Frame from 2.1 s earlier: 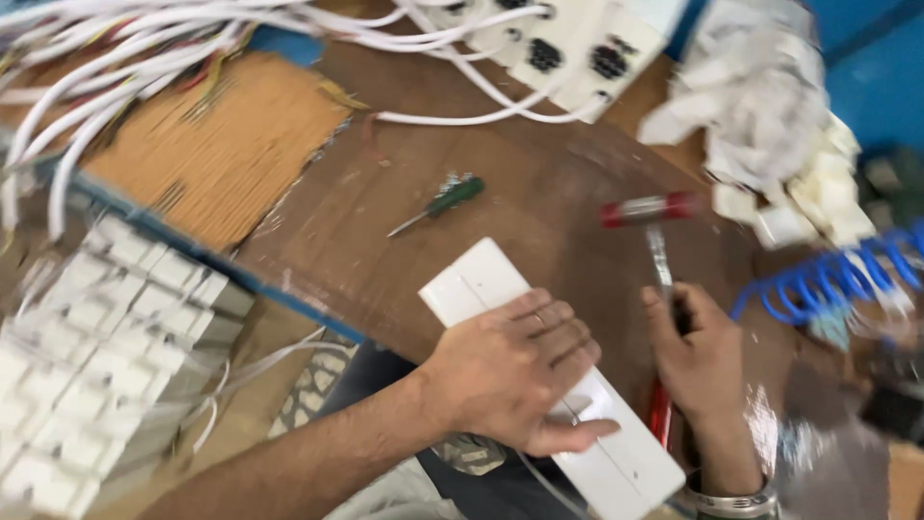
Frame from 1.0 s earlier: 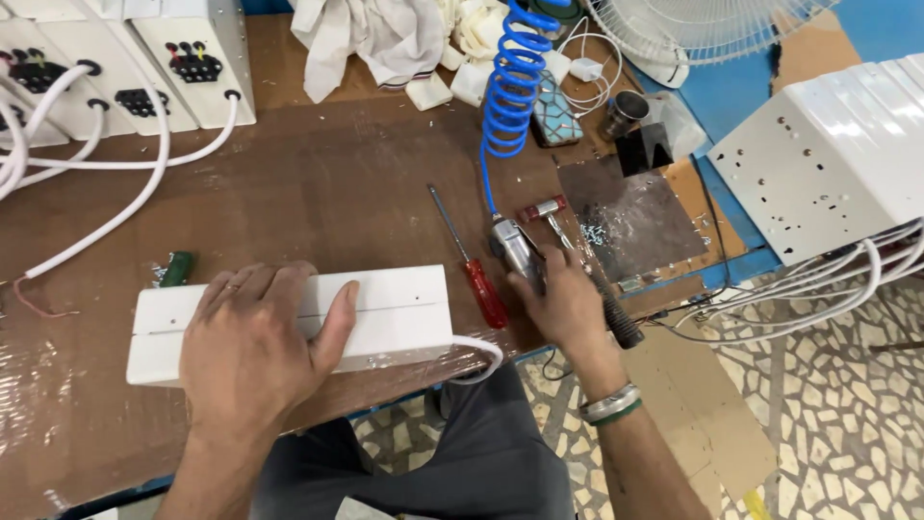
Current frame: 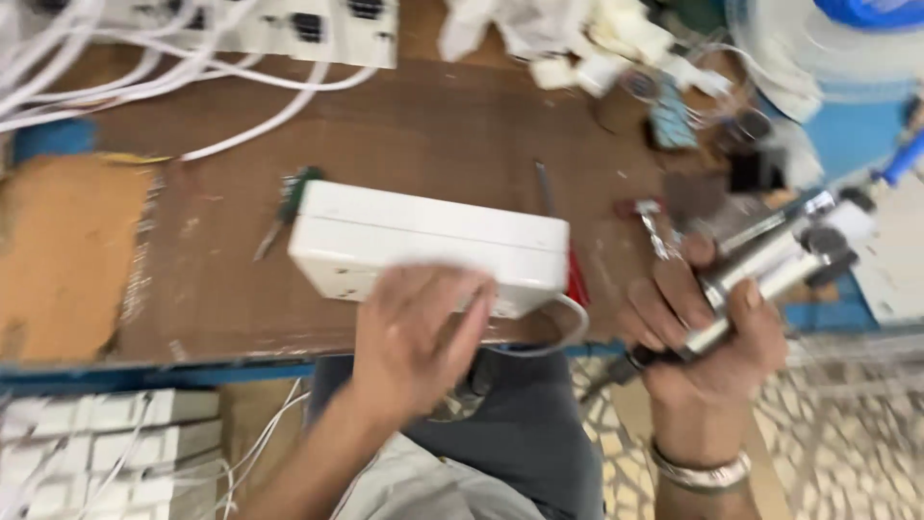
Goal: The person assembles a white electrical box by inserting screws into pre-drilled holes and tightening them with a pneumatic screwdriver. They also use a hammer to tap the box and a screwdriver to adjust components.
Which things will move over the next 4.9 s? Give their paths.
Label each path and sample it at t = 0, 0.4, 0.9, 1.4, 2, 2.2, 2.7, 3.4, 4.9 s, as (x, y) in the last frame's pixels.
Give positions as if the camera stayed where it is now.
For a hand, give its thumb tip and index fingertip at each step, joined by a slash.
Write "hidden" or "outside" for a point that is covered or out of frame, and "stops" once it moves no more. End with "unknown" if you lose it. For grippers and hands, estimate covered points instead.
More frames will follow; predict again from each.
silver pneumatic screwdriver: (751, 277) (807, 280) (785, 281) (751, 309) (700, 331) (712, 332) (712, 329) (733, 316) (753, 305)
left hand: (481, 302)/(487, 281) (578, 426)/(582, 402) (572, 414)/(580, 408) (552, 419)/(549, 442) (186, 254)/(183, 241) (262, 206)/(274, 206) (290, 199)/(289, 206) (279, 202)/(288, 198) (519, 380)/(534, 365)
right hand: (749, 293)/(699, 254) (797, 269)/(759, 245) (784, 255)/(743, 238) (732, 292)/(700, 256) (689, 310)/(670, 283) (708, 308)/(689, 281) (686, 316)/(680, 288) (687, 322)/(692, 285) (685, 294)/(674, 266)

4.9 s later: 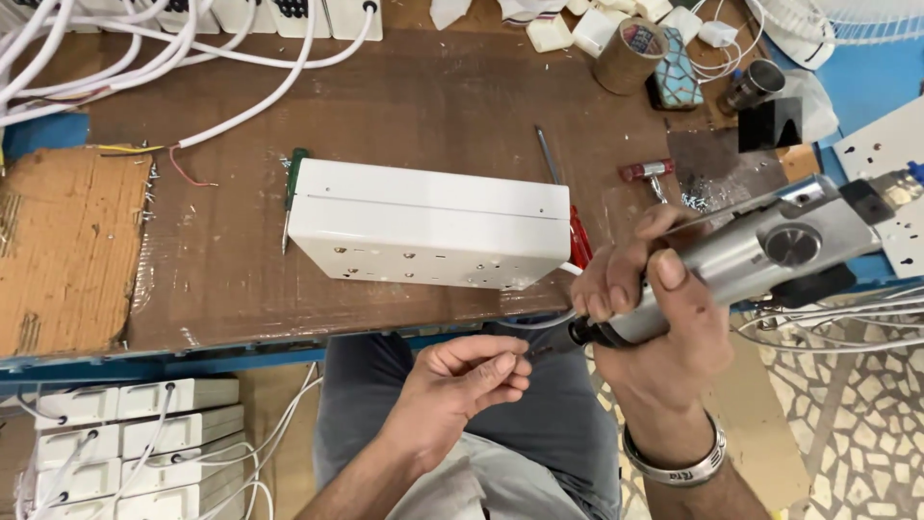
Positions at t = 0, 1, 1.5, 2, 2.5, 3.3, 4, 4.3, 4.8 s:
white electrical box: (429, 221) (429, 221) (443, 229) (440, 232) (419, 234) (419, 234) (430, 242) stops
silver pneumatic screwdriver: (729, 267) (781, 272) (768, 98) (694, 97) (656, 106) (656, 95) (676, 84) (674, 94) (608, 79)
small metal screw: (528, 355) (547, 354) (573, 221) (557, 219) (527, 224) (528, 217) (544, 205) stops
left hand: (506, 363)/(522, 347) (538, 362)/(539, 364) (550, 234)/(561, 223) (543, 228)/(539, 224) (248, 169)/(228, 187) (447, 210)/(429, 120) (563, 298)/(509, 214) (555, 297)/(508, 211) (551, 294)/(505, 213)
right hand: (660, 261)/(650, 233) (728, 289)/(689, 237) (651, 117)/(654, 71) (609, 115)/(608, 75) (578, 135)/(593, 75) (570, 119)/(569, 81) (574, 139)/(579, 111) (560, 161)/(573, 130) (518, 141)/(520, 103)

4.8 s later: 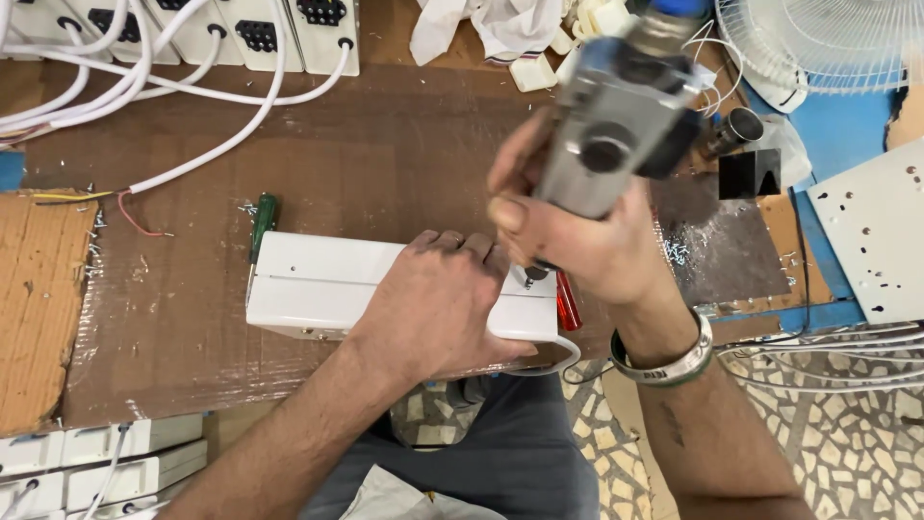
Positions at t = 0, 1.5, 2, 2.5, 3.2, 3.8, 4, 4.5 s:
silver pneumatic screwdriver: (596, 159) (568, 164) (580, 164) (593, 167) (629, 179) (604, 160) (591, 157) (624, 170)
left hand: (529, 347)/(482, 260) (527, 342)/(489, 255) (527, 343)/(486, 253) (529, 343)/(489, 247) (531, 342)/(483, 255) (528, 336)/(487, 240) stops
right hand: (499, 216)/(501, 176) (483, 230)/(488, 173) (492, 227)/(515, 180) (498, 229)/(512, 165) (523, 227)/(560, 186) (509, 216)/(525, 193) (498, 212)/(501, 187) (512, 213)/(527, 199)

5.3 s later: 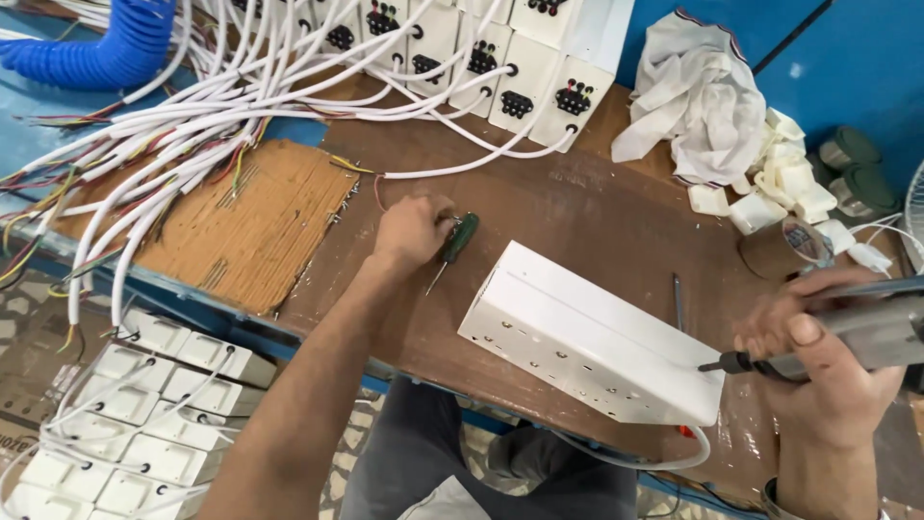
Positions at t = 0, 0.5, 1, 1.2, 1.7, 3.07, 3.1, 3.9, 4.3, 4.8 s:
white electrical box: (589, 335) (589, 335) (589, 335) (589, 335) (589, 335) (589, 335) (589, 335) (589, 335) (589, 335) (613, 327)
silver pneumatic screwdriver: (859, 335) (912, 360) outside outside outside (749, 178) (737, 171) (707, 150) (710, 153) (692, 151)
small metal screw: hidden hidden hidden hidden (615, 398) (574, 257) (573, 256) (566, 247) (565, 247) (571, 241)
left hand: (444, 225)/(449, 216) (440, 210)/(431, 214) (424, 256)/(422, 261) (536, 362)/(551, 326) (602, 415)/(612, 398) (553, 271)/(563, 229) (551, 269)/(560, 228) (543, 275)/(551, 228) (541, 274)/(553, 227) (599, 351)/(566, 245)
right hand: (801, 323)/(806, 290) (847, 337)/(856, 304) outside outside outside (657, 171)/(667, 140) (648, 168)/(656, 136) (624, 158)/(624, 136) (620, 160)/(621, 137) (603, 169)/(596, 135)

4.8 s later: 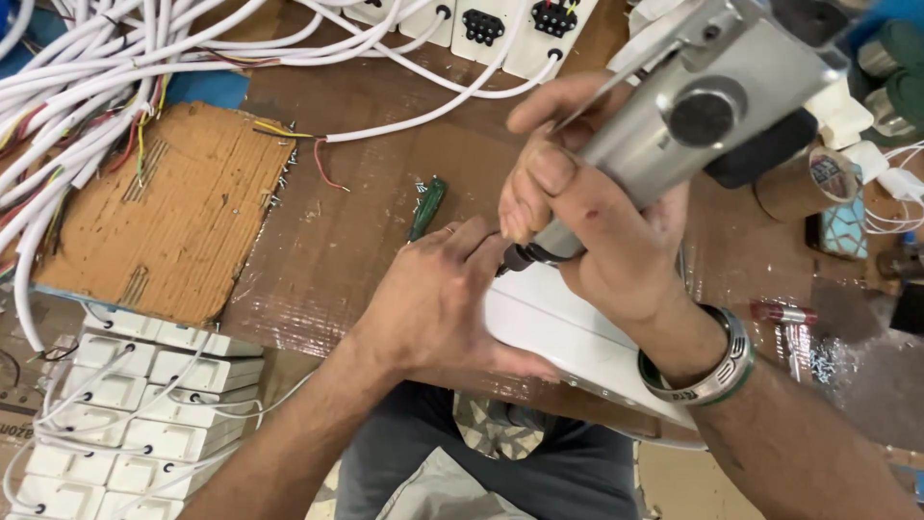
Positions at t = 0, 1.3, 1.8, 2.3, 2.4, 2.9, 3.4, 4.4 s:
silver pneumatic screwdriver: (664, 137) (668, 185) (612, 150) (615, 144) (623, 137) (632, 144) (627, 156) (634, 180)
small metal screw: (498, 273) (489, 277) (481, 275) (470, 276) (475, 273) (475, 273) (480, 275) (483, 293)
left hand: (556, 369)/(515, 238) (554, 340)/(510, 240) (521, 290)/(493, 225) (504, 282)/(490, 237) (478, 271)/(491, 238) (457, 272)/(489, 237) (454, 271)/(489, 232) (453, 272)/(484, 226)
right hand: (537, 167)/(525, 114) (531, 209)/(554, 174) (503, 192)/(510, 129) (515, 176)/(533, 152) (523, 168)/(528, 122) (526, 167)/(545, 145) (512, 183)/(532, 147) (502, 187)/(527, 151)

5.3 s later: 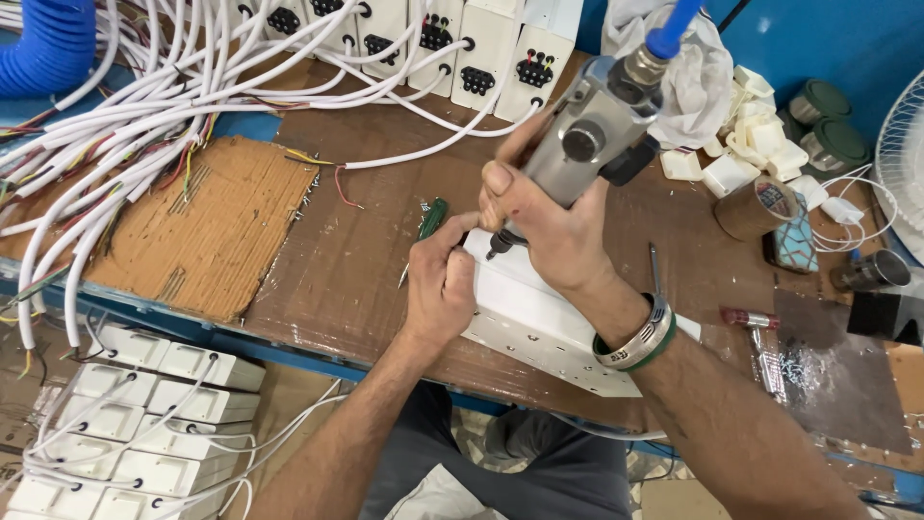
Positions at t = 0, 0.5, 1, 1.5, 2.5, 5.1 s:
white electrical box: (575, 311) (569, 324) (565, 331) (564, 345) (519, 351) (547, 340)
silver pneumatic screwdriver: (575, 149) (555, 150) (651, 159) (715, 315) (708, 338) (708, 338)
small metal screw: (488, 257) (488, 273) (503, 299) (503, 299) hidden hidden
left hand: (461, 261)/(489, 224) (455, 266)/(487, 232) (452, 270)/(488, 244) (448, 297)/(479, 264) (456, 392)/(427, 296) unknown
right hand: (492, 181)/(507, 129) (483, 176)/(492, 177) (625, 108)/(612, 97) (695, 339)/(734, 305) (587, 429)/(623, 341) (613, 427)/(666, 348)

